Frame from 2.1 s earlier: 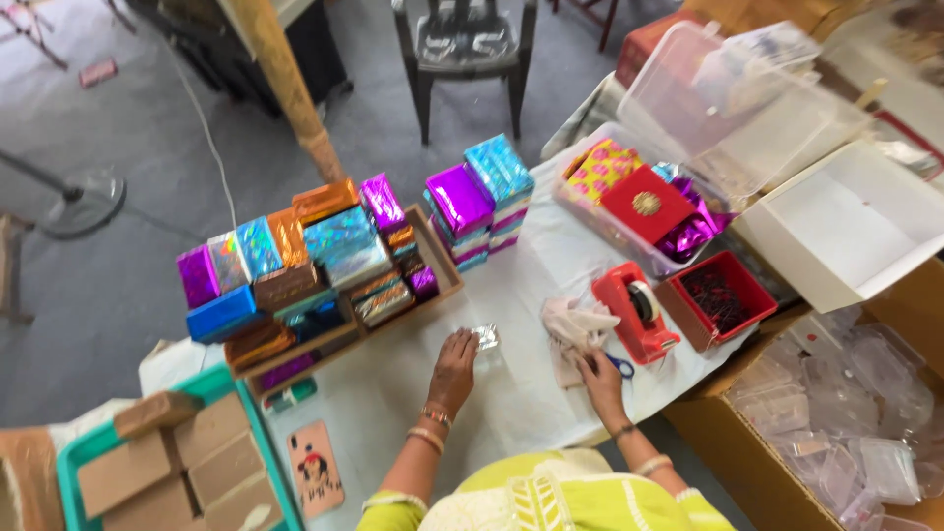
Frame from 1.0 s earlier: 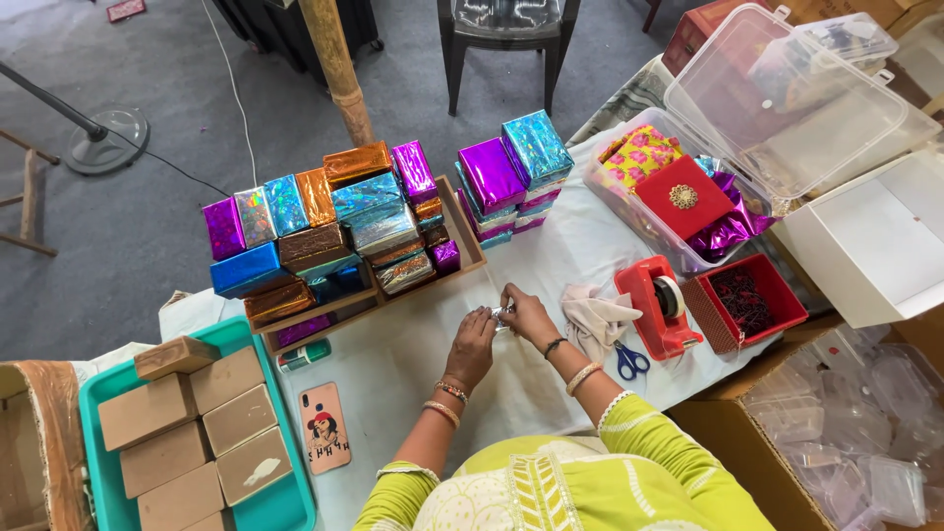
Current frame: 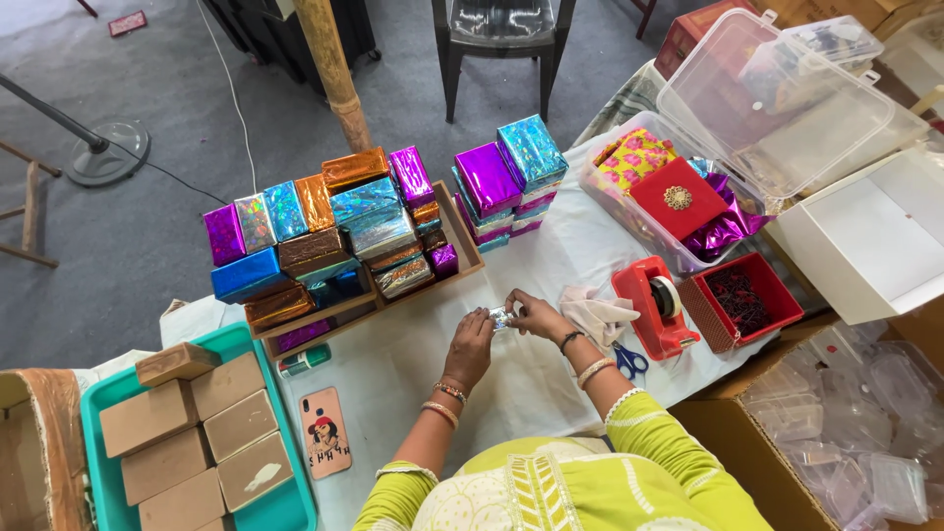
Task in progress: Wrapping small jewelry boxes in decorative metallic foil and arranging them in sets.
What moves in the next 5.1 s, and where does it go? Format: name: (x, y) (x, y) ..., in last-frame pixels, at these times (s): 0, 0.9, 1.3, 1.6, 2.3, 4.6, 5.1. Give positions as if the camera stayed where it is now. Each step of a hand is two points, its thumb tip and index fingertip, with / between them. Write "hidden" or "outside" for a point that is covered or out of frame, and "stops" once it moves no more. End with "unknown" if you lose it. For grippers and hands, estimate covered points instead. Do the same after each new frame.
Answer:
silver foil-wrapped box: (497, 317) (505, 320) (541, 334) (528, 301) (500, 158) (506, 171) (506, 171)
left hand: (489, 331)/(491, 319) (503, 332)/(491, 304) (525, 353)/(525, 319) (516, 332)/(531, 312) (499, 196)/(511, 175) unknown
right hand: (505, 322)/(510, 311) (563, 367)/(556, 370) (581, 328)/(541, 341) (570, 317)/(545, 322) (547, 368)/(552, 338) stops

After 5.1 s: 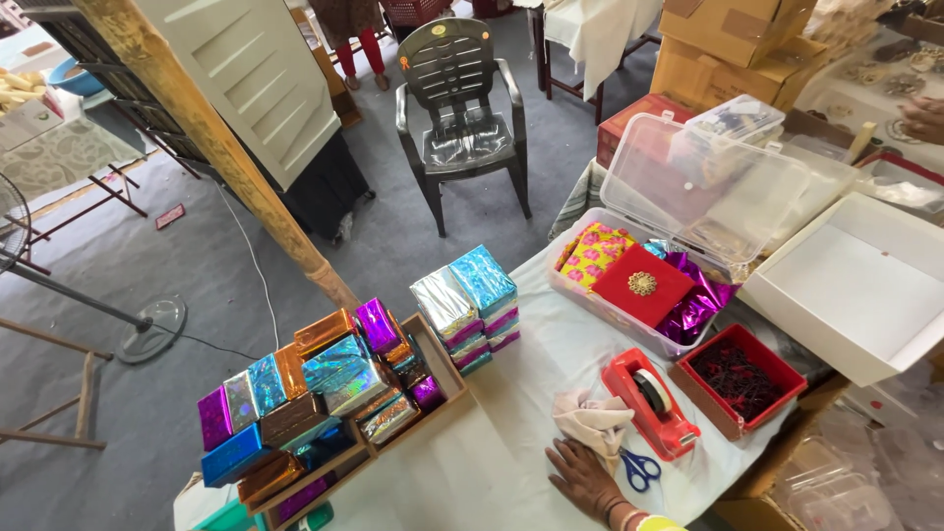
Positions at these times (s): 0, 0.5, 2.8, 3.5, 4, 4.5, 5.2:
pale pink wiping cloth: (592, 422) (592, 422) (489, 463) (475, 439) (483, 446) (475, 447) (488, 426)
beige hinged jewelry box: hidden outside outside (475, 495) (464, 456) (452, 479) (474, 504)
right hand: (551, 478)/(549, 449) (560, 475)/(554, 445) (509, 488)/(493, 453) (498, 447)/(478, 446) (490, 460)/(487, 428) (493, 453)/(473, 447) (503, 461)/(493, 431)

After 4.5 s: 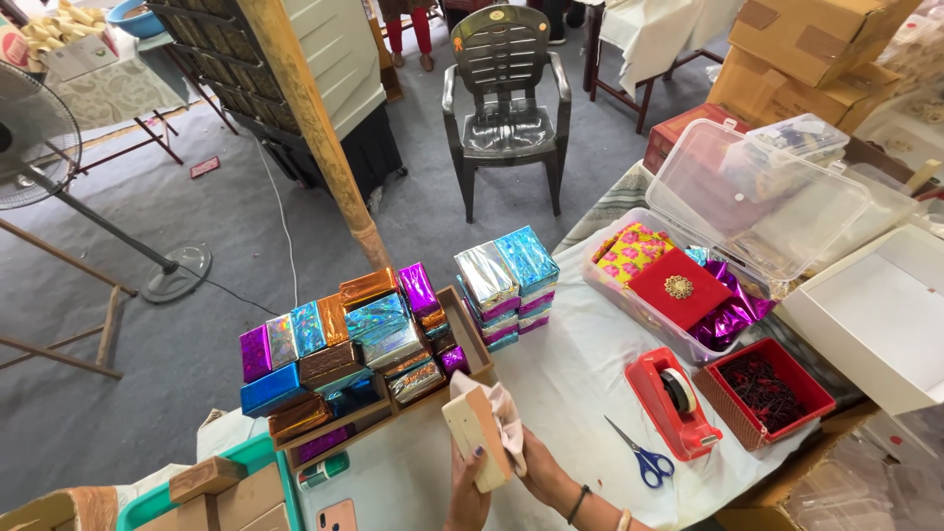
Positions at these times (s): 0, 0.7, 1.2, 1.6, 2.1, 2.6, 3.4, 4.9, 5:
pale pink wiping cloth: (500, 414) (519, 396) (509, 415) (505, 424) (511, 406) (526, 433) (537, 449) stops
beige hinged jewelry box: (478, 440) (499, 465) (504, 463) (489, 461) (498, 456) (506, 448) (506, 445) (497, 423) (495, 430)
left hand: (476, 449)/(470, 415) (463, 433)/(480, 410) (476, 430)/(503, 421) (474, 436)/(484, 417) (469, 436)/(489, 413) (492, 434)/(469, 398) (503, 447)/(473, 395) (512, 431)/(456, 391) (514, 432)/(457, 390)
right hand: (516, 423)/(494, 416) (529, 431)/(521, 402) (521, 425)/(507, 405) (517, 435)/(500, 419) (515, 433)/(504, 414) (522, 472)/(517, 425) (525, 470)/(509, 420) (523, 431)/(514, 404) (521, 452)/(513, 408)

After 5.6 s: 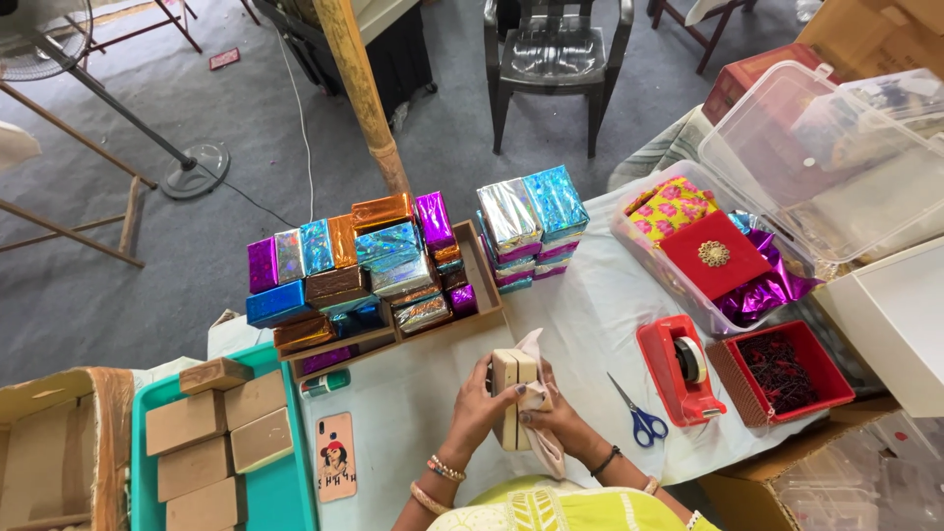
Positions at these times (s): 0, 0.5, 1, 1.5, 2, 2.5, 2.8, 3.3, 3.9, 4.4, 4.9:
pale pink wiping cloth: (538, 406) (545, 431) (574, 430) (487, 348) (528, 363) (533, 380) (542, 342) (545, 378) (526, 367) (532, 375) (606, 322)
beige hinged jewelry box: (515, 397) (520, 430) (510, 422) (519, 387) (498, 376) (501, 387) (527, 399) (525, 415) (498, 402) (520, 409) (481, 407)
left hand: (520, 394)/(495, 354) (519, 410)/(512, 381) (471, 395)/(492, 383) (479, 368)/(492, 359) (472, 363)/(472, 345) (478, 368)/(477, 351) (502, 368)/(500, 356) (501, 385)/(501, 370) (493, 374)/(491, 363) (506, 380)/(505, 369) (493, 392)/(479, 359)
right hand: (523, 418)/(530, 353) (528, 438)/(525, 377) (549, 411)/(531, 392) (493, 383)/(491, 361) (545, 369)/(532, 370) (509, 418)/(504, 401) (544, 349)/(535, 336) (554, 380)/(544, 372) (508, 419)/(506, 383) (532, 394)/(534, 390) (617, 329)/(626, 314)

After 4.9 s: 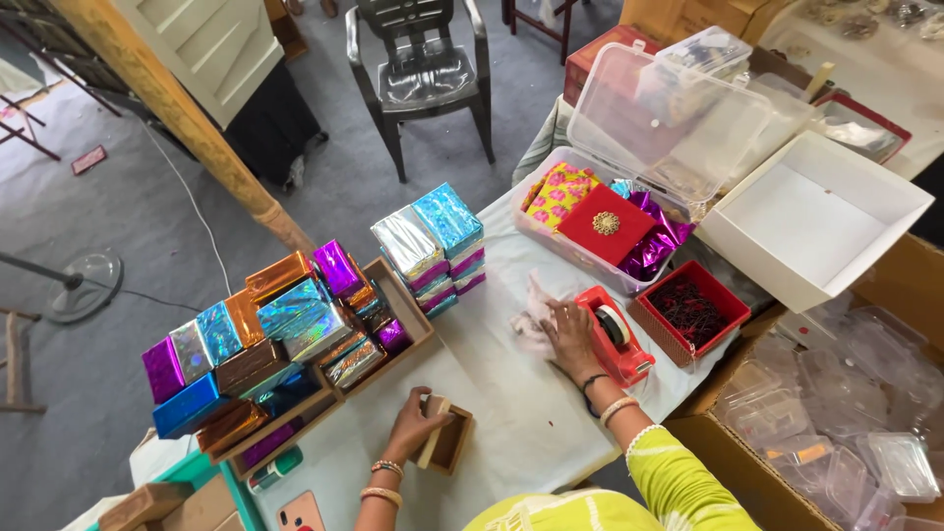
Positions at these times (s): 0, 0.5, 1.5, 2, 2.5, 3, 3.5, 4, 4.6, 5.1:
left hand: (451, 418)/(430, 390) (436, 416)/(419, 392) (432, 489)/(418, 467) (423, 508)/(418, 489) (430, 500)/(428, 484) (453, 467)/(456, 451) (474, 438)/(476, 427) (554, 384)/(559, 374) (504, 408)/(507, 398) (492, 417)/(496, 406)
right hand: (545, 321)/(549, 305) (646, 321)/(647, 316) (685, 309)/(689, 304) (738, 299)/(739, 290) (722, 299)/(716, 290) (693, 312)/(696, 305) (709, 273)/(716, 279) (680, 280)/(682, 284) (693, 306)/(686, 293) (693, 296)/(698, 298)

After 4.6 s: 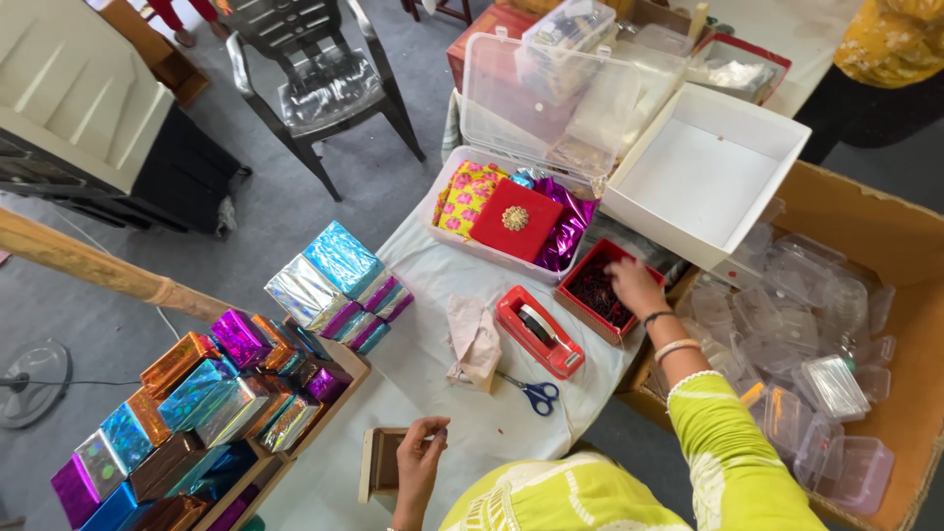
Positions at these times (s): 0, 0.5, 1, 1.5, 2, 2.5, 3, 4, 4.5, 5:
dark red beaded cord: hidden hidden (630, 265) (476, 367) (470, 401) (452, 408) (463, 408) hidden hidden (427, 450)
yellow and pink floral pouch: (468, 196) (468, 196) (468, 196) (468, 196) (468, 196) (468, 196) (468, 196) (474, 205) (463, 158) (444, 249)
left hand: (444, 433)/(446, 422) (438, 442)/(440, 430) (443, 439)/(445, 426) (489, 402)/(469, 364) (437, 419)/(447, 414) (438, 423)/(442, 389) (456, 419)/(458, 418) unknown
right hand: (617, 283)/(608, 272) (614, 274)/(620, 274) (627, 237)/(633, 230) (493, 365)/(490, 357) (506, 387)/(489, 373) (472, 422)/(465, 422) (470, 417)/(466, 408) (477, 214)/(480, 195) (482, 143)/(483, 135) (462, 263)/(457, 253)

